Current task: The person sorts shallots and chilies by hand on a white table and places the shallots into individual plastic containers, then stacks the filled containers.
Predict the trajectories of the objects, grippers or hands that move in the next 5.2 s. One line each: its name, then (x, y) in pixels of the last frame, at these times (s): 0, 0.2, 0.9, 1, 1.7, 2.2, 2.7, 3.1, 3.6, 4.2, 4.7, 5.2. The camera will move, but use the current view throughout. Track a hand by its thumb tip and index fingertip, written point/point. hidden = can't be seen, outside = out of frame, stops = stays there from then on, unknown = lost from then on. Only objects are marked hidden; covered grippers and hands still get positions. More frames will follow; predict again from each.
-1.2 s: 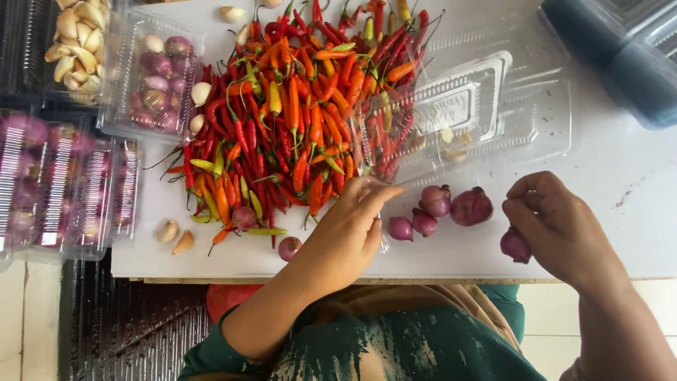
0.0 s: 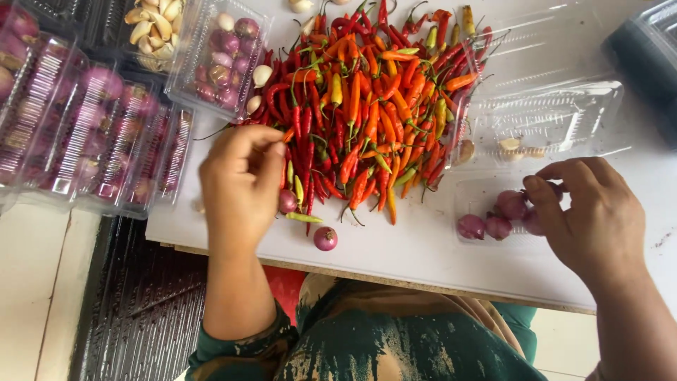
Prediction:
pale garlic clove: (300, 4) (300, 4) (300, 4) (300, 4) (300, 4) (307, 16) (308, 21) (302, 20) (295, 18) (292, 12) (297, 17) (304, 23)
left hand: (277, 144)/(280, 137) (238, 124)/(244, 110) (245, 123)/(259, 106) (245, 124)/(259, 107) (257, 112)/(256, 92) (257, 89)/(254, 96) (261, 85)/(258, 87) (263, 83)/(263, 83) (250, 81)/(253, 70) (236, 76)/(246, 55) (265, 76)/(248, 63) (276, 85)/(252, 68)
right hand: (534, 179)/(544, 178) (539, 155)/(549, 160) (331, 6)/outside (330, 11)/outside outside (314, 22)/(289, 26) (303, 37)/(301, 29) (300, 28)/(286, 9) (297, 37)/(281, 20) (283, 19)/(266, 1) (284, 43)/(276, 17) (270, 16)/(283, 12)

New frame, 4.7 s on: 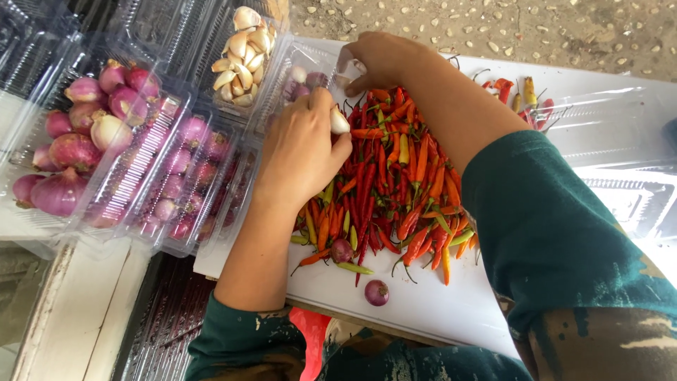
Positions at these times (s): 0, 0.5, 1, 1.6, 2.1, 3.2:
plump white garlic clove: (338, 121) (355, 133) (437, 216) (466, 242) (488, 260) hidden
pale garlic clove: (368, 74) (380, 84) (395, 97) (553, 229) (578, 220) (578, 220)
white garlic clove: hidden hidden (438, 106) (587, 245) hidden (597, 257)
clear container of small shallots: (296, 90) (296, 90) (296, 90) (296, 90) (296, 90) (299, 105)
left hand: (343, 134)/(330, 122) (359, 147)/(343, 133) (440, 231)/(432, 212) (509, 278)/(529, 244) (313, 180)/(299, 170) (312, 173)/(268, 133)
right hand: (349, 94)/(343, 70) (342, 71)/(352, 66) (396, 102)/(404, 113) (571, 233)/(557, 222) (408, 75)/(430, 86) (334, 58)/(328, 63)

